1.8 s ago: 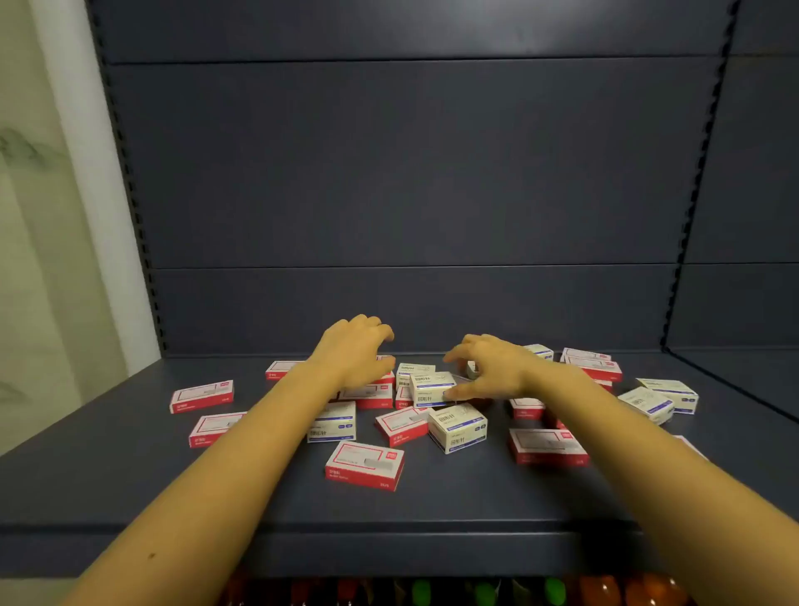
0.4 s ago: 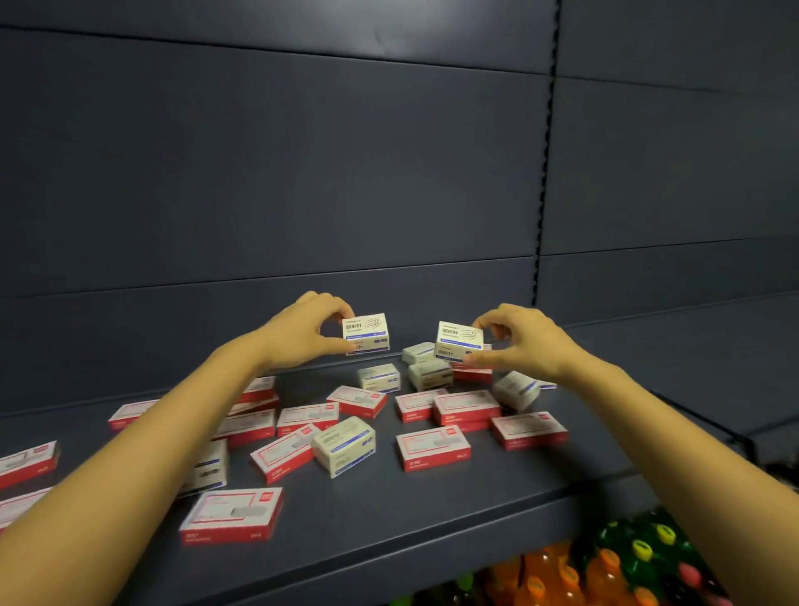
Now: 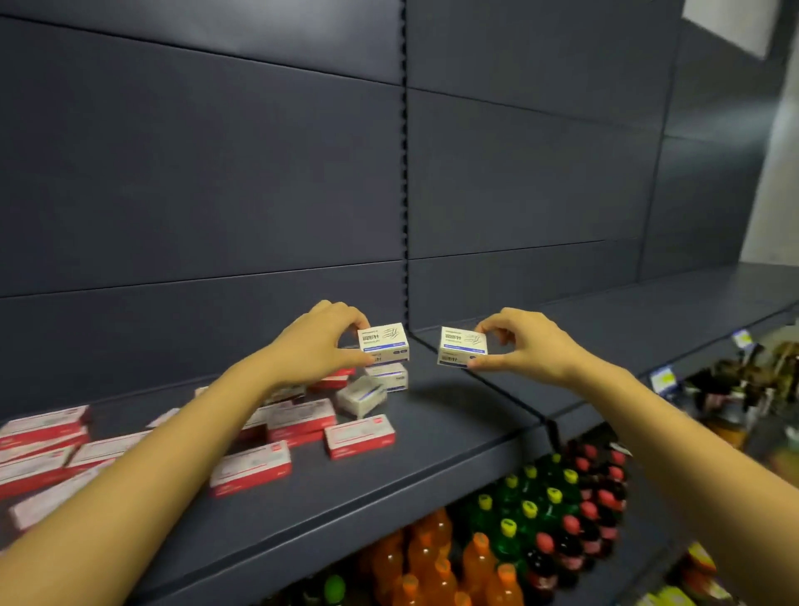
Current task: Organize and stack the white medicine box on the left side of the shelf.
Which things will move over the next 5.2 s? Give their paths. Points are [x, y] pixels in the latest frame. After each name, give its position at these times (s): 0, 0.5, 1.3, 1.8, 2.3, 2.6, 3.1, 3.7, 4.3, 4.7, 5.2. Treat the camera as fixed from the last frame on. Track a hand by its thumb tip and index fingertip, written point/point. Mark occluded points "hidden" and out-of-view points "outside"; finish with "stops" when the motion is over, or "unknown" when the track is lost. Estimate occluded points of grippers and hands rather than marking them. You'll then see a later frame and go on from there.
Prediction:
white medicine box with blue stripe: [383, 344] [571, 354] [569, 343] [583, 347] stops
white medicine box with blue stripe: [462, 347] [657, 355] [627, 326] [608, 338] stops
white medicine box with blue stripe: [362, 396] [362, 396] [362, 396] [362, 396] [362, 396] [362, 396] [362, 396] [360, 395] [361, 361] [418, 351] [546, 341]
flat red and white box: [301, 417] [301, 417] [301, 417] [301, 417] [301, 417] [301, 417] [301, 417] [301, 417] [303, 414] [342, 372] [486, 346]
left hand: [378, 353]/[374, 329] [572, 362]/[556, 339] [576, 346]/[559, 336] [590, 336]/[564, 329] [548, 347]/[519, 338] [518, 407]/[478, 403] [374, 478]/[323, 462] [298, 412]/[270, 398] [299, 427]/[287, 397] [337, 384]/[333, 353] [483, 360]/[473, 335]
right hand: [465, 359]/[471, 331] [665, 367]/[656, 340] [635, 332]/[621, 317] [621, 343]/[600, 331] [584, 322]/[564, 312] [546, 359]/[518, 348] [425, 398]/[403, 390] [371, 403]/[342, 375] [363, 372]/[343, 345] [418, 363]/[406, 337] [547, 352]/[538, 331]

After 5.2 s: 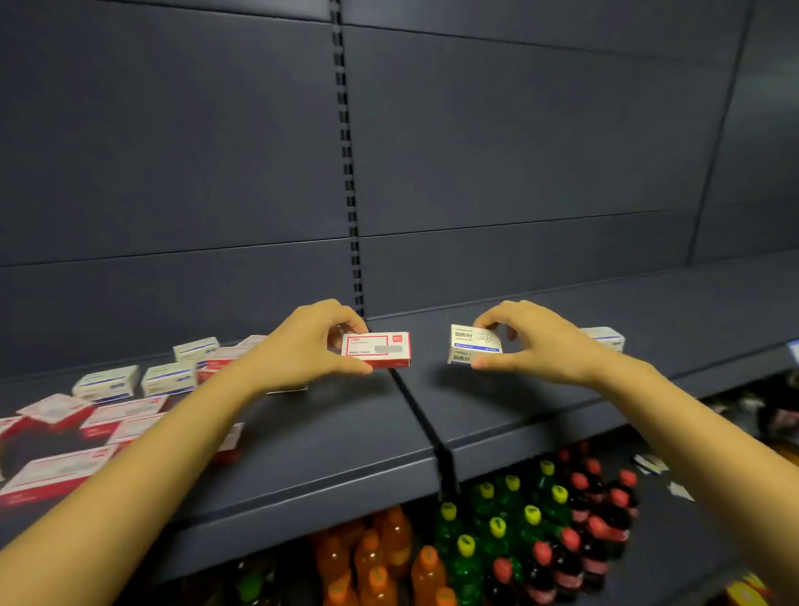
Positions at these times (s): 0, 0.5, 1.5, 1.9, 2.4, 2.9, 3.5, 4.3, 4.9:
white medicine box with blue stripe: [474, 346] [558, 333] stops
flat red and white box: [376, 350] [511, 328] [757, 308] [747, 308] [739, 321] stops
flat red and white box: [228, 440] [228, 440] [228, 440] [228, 440] [228, 440] [228, 440] [228, 440] [228, 440] [196, 420]
left hand: [374, 367]/[371, 334] [507, 343]/[495, 313] [758, 320]/[730, 300] [748, 315]/[718, 298] [728, 293]/[703, 281] [672, 352]/[637, 342] [504, 511]/[454, 505] [82, 594]/[44, 568] [30, 491]/[33, 443]
right hand: [468, 361]/[466, 333] [557, 338]/[548, 317] outside outside [779, 299]/[758, 287] [700, 312]/[672, 302] [543, 394]/[504, 375] [216, 474]/[226, 414] [188, 431]/[199, 401]

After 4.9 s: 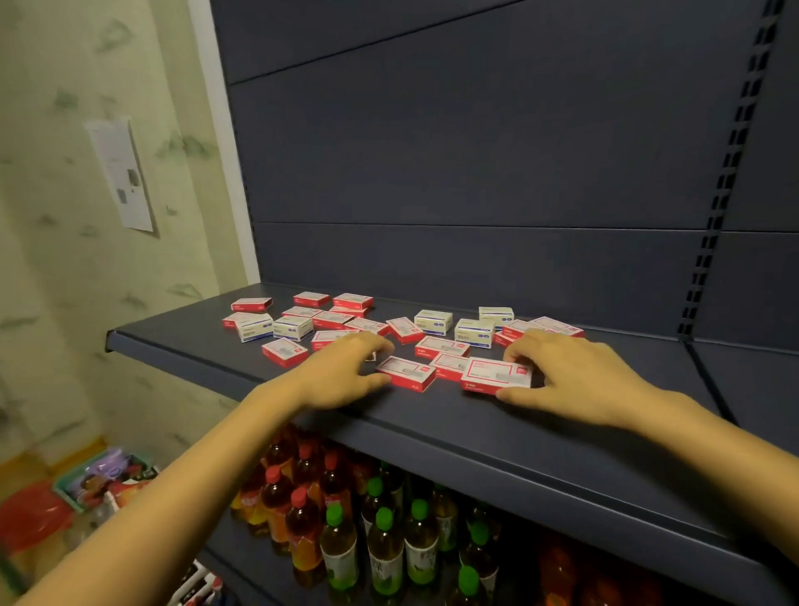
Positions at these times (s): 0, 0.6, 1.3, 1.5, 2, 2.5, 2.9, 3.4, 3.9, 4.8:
flat red and white box: [407, 372] [406, 342] [782, 438] outside hidden hidden hidden hidden hidden hidden
flat red and white box: [497, 376] [527, 375] outside outside hidden hidden hidden hidden hidden hidden
left hand: [393, 376]/[398, 345] [396, 352]/[410, 323] [770, 454]/[789, 406] outside unknown
right hand: [491, 382]/[501, 361] [518, 384]/[537, 345] outside outside unknown

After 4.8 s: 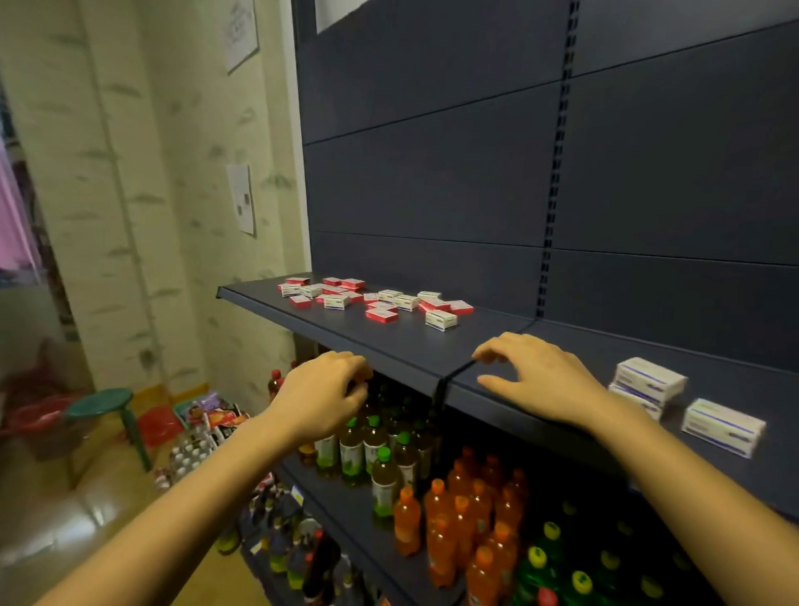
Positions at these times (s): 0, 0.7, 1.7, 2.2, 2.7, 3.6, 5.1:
white medicine box with blue stripe: [441, 320] [441, 320] [426, 306] [452, 330] [563, 381] [735, 402] [735, 402]
flat red and white box: [382, 315] [382, 315] [379, 312] [411, 300] [490, 327] [669, 368] outside
left hand: [370, 377]/[376, 367] [336, 315]/[341, 310] [379, 318]/[393, 313] [414, 309]/[429, 299] [491, 339]/[508, 324] [680, 387]/[683, 357] outside
right hand: [473, 369]/[465, 347] [422, 312]/[430, 303] [419, 311]/[435, 302] [441, 337]/[465, 326] [545, 388]/[586, 368] outside outside

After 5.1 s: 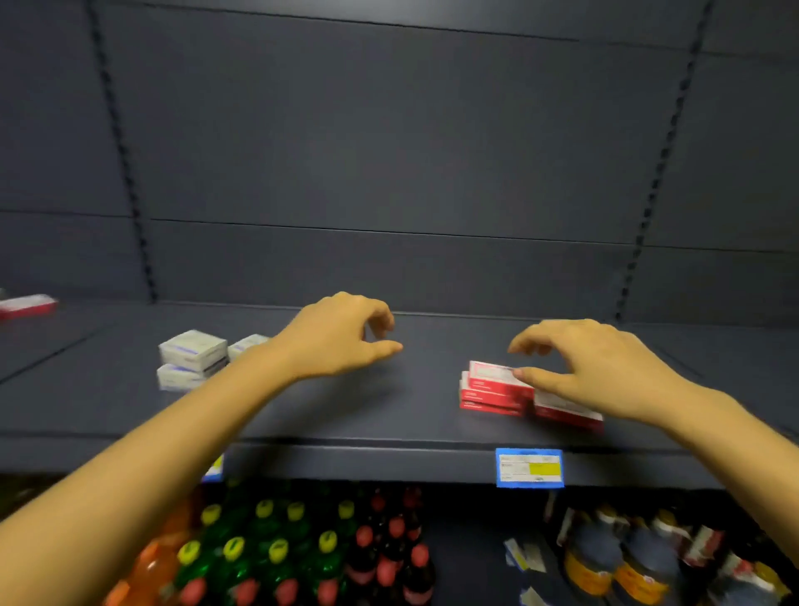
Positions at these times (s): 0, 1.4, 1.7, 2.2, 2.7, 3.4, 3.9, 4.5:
white medicine box with blue stripe: outside outside outside outside outside outside outside [199, 406]
flat red and white box: hidden outside outside outside outside outside outside [213, 471]
left hand: [404, 344]/[395, 331] outside outside outside outside outside outside [178, 414]/[192, 382]
right hand: [507, 364]/[500, 341] outside outside outside outside outside outside/[36, 393] [198, 497]/[261, 442]

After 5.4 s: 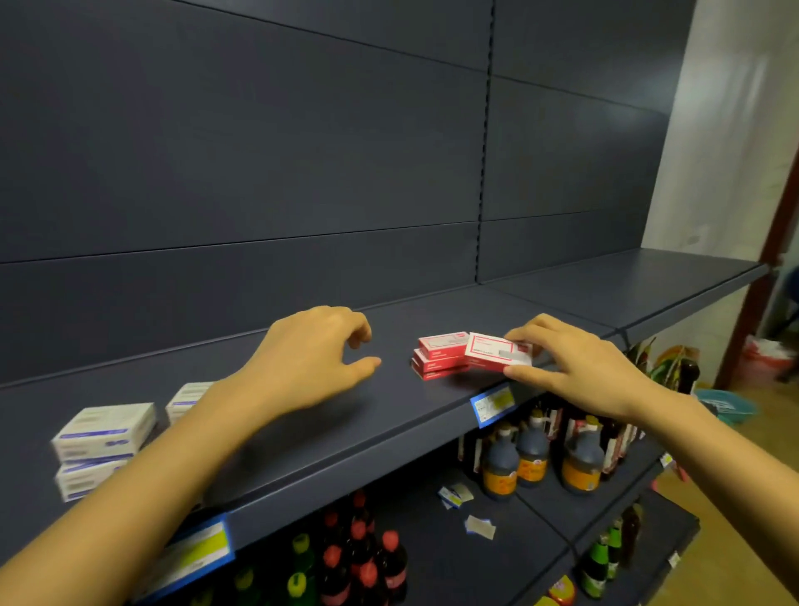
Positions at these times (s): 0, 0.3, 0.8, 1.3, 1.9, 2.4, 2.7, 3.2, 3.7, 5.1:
flat red and white box: [498, 352] [516, 337] [506, 339] [528, 339] hidden hidden hidden hidden hidden hidden
left hand: [384, 346]/[378, 326] [411, 342]/[398, 325] [423, 349]/[403, 336] [285, 481]/[230, 467] unknown
right hand: [504, 362]/[497, 330] [520, 345]/[512, 318] [499, 343]/[478, 317] [371, 398]/[331, 373] outside outside outside outside outside outside

